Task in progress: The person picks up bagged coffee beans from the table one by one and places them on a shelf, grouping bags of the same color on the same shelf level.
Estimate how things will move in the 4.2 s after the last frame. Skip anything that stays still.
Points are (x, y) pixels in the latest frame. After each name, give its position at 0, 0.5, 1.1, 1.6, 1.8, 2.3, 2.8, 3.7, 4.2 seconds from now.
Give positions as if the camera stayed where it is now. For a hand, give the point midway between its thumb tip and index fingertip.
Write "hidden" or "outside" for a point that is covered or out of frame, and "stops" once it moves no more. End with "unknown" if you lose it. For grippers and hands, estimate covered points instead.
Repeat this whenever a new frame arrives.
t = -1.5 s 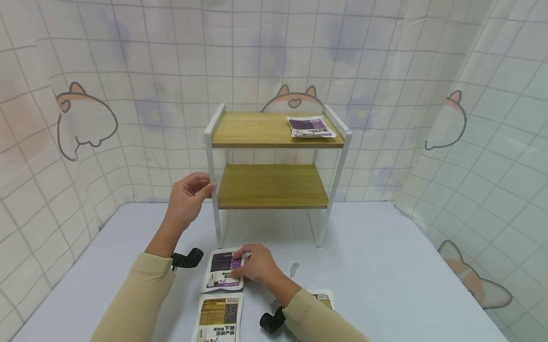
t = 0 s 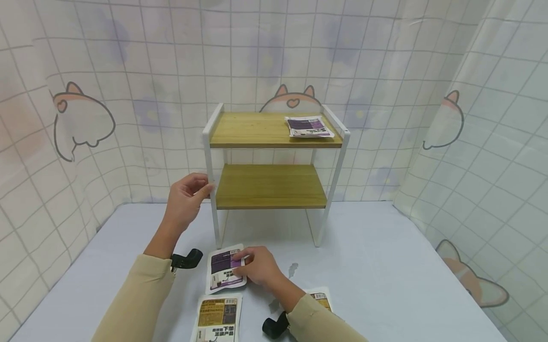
purple and white coffee bag: (227, 268) (227, 268) (229, 266) (232, 264) (233, 262) (231, 263) (234, 258) (239, 248) (240, 245)
right hand: (234, 262) (234, 265) (238, 263) (241, 261) (242, 261) (242, 261) (244, 256) (250, 247) (251, 244)

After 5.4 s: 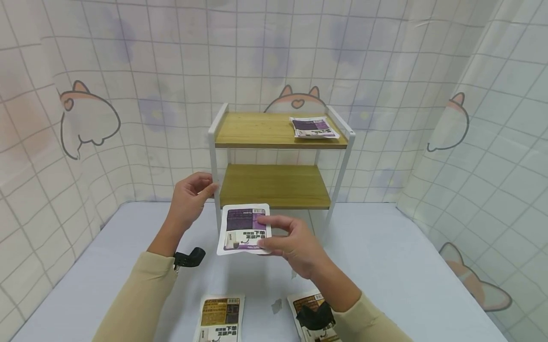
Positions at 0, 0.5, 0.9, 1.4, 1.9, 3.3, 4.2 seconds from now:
purple and white coffee bag: (245, 228) (246, 222) (247, 218) (247, 215) (246, 211) (245, 195) (243, 180)
right hand: (257, 228) (259, 221) (260, 217) (260, 215) (260, 210) (260, 195) (260, 181)

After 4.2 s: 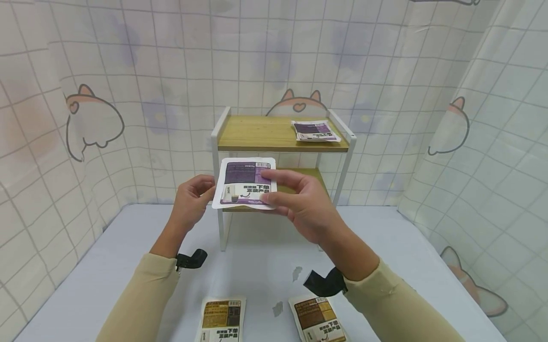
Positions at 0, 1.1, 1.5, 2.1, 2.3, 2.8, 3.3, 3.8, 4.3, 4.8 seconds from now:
purple and white coffee bag: (246, 182) (245, 160) (244, 155) (244, 152) (244, 150) (244, 146) (245, 144) stops
right hand: (262, 183) (259, 161) (259, 155) (259, 152) (259, 151) (258, 148) (258, 146) (259, 144) (254, 145) (252, 147)

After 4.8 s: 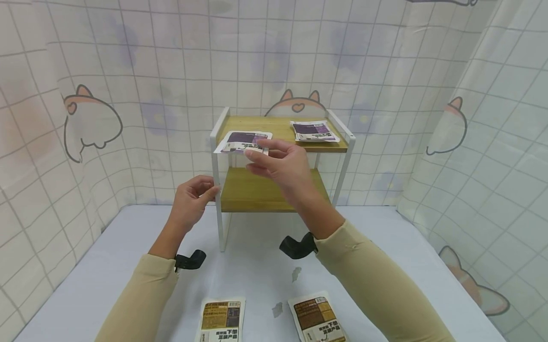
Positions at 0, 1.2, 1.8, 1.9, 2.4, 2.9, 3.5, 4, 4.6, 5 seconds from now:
right hand: (251, 147) (251, 146) (252, 144) (252, 144) (252, 143) (252, 142) (252, 141) (257, 147) (266, 175) (273, 194)

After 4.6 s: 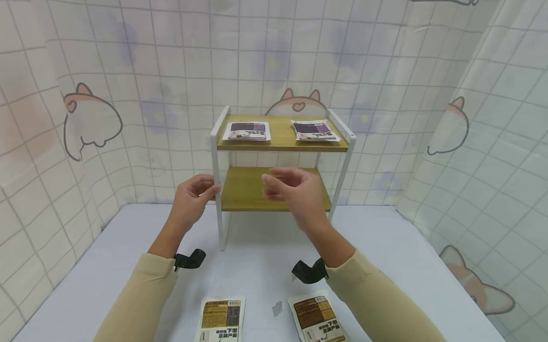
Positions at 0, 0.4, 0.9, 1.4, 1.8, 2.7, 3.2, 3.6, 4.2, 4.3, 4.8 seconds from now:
right hand: (266, 174) (274, 193) (286, 217) (297, 240) (302, 256) (315, 289) (316, 299) (318, 304) stops

